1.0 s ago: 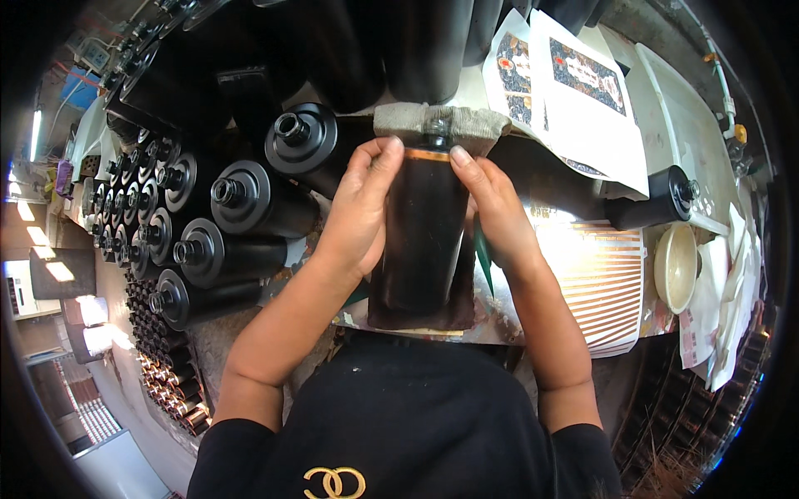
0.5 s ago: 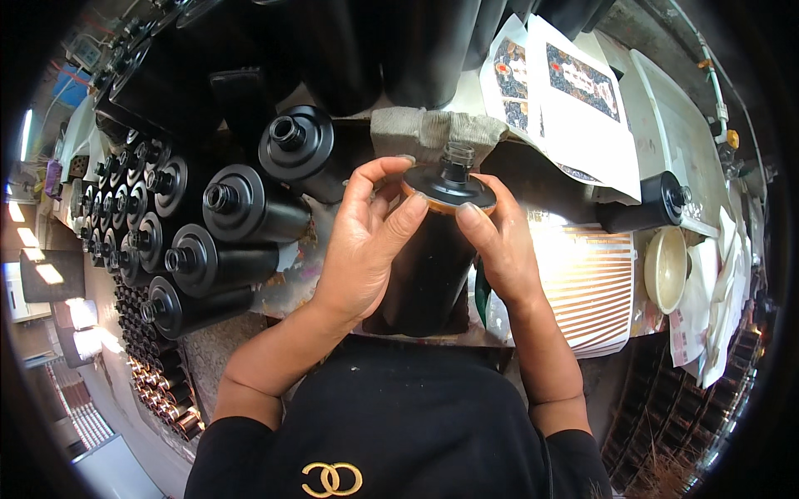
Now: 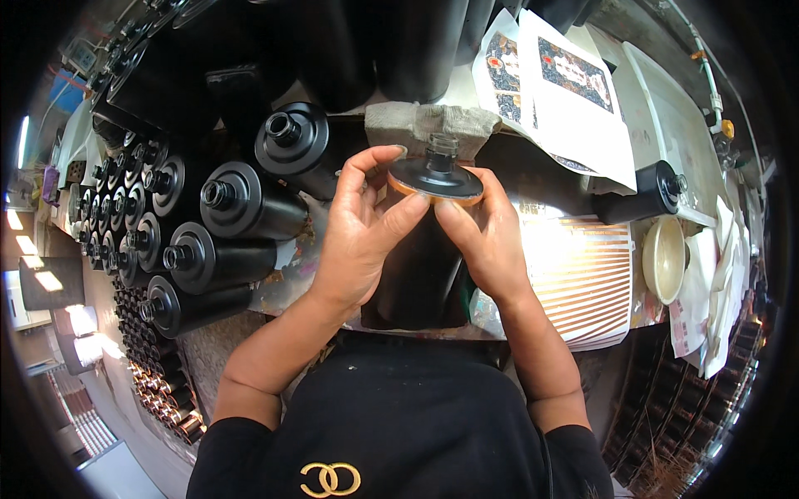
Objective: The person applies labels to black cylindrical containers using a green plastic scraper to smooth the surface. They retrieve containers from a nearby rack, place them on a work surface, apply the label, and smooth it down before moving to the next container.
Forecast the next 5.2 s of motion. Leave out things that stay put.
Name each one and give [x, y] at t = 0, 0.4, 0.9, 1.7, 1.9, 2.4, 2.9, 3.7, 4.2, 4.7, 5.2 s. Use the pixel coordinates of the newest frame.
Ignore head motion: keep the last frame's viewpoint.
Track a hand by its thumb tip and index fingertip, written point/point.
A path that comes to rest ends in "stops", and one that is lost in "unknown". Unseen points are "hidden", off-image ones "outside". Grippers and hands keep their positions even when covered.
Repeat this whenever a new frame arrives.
black bottle with gold band and decorative label: [422, 243] [417, 236] [415, 230] [416, 229] [415, 231] [416, 232] [422, 227] [418, 229] [420, 226] [415, 226] [413, 224]
green plastic scraper: [475, 276] [473, 274] [482, 255] [485, 259] [493, 276] [485, 280] [509, 256] [477, 242] [500, 196] [479, 189] [483, 189]
left hand: [424, 197]/[399, 150] [404, 168]/[399, 143] [422, 147]/[423, 138] [433, 167]/[398, 125] [412, 195]/[387, 150] [432, 221]/[438, 161] [395, 191]/[411, 180] [422, 155]/[383, 137] [415, 188]/[413, 171] [422, 199]/[417, 172] [423, 202]/[400, 164]
right hand: [436, 203]/[446, 173] [456, 175]/[448, 177] [466, 154]/[449, 177] [481, 152]/[445, 174] [480, 167]/[436, 193] [479, 175]/[440, 192] [526, 192]/[494, 210] [455, 155]/[438, 173] [520, 178]/[514, 171] [481, 174]/[499, 166] [487, 174]/[503, 166]

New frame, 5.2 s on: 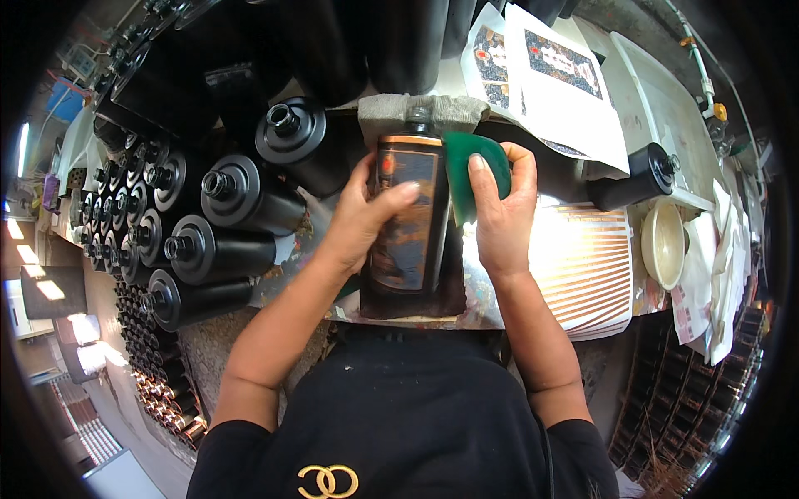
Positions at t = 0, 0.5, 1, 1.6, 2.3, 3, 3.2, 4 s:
black bottle with gold band and decorative label: [408, 212] [411, 213] [411, 224] [411, 216] [411, 216] [408, 214] [411, 215] [412, 230]
green plastic scraper: [474, 173] [485, 183] [468, 262] [483, 223] [476, 169] [471, 171] [484, 184] [456, 275]
left hand: [416, 188]/[395, 155] [413, 179]/[404, 159] [397, 162]/[399, 149] [392, 142]/[409, 150] [413, 191]/[409, 164] [399, 181]/[409, 166] [387, 157]/[385, 146] [419, 192]/[390, 143]
right hand: [477, 158]/[494, 151] [519, 155]/[499, 146] [434, 178]/[440, 173] [489, 151]/[452, 171] [472, 159]/[486, 151] [470, 162]/[479, 154] [515, 150]/[487, 150] [433, 197]/[437, 162]

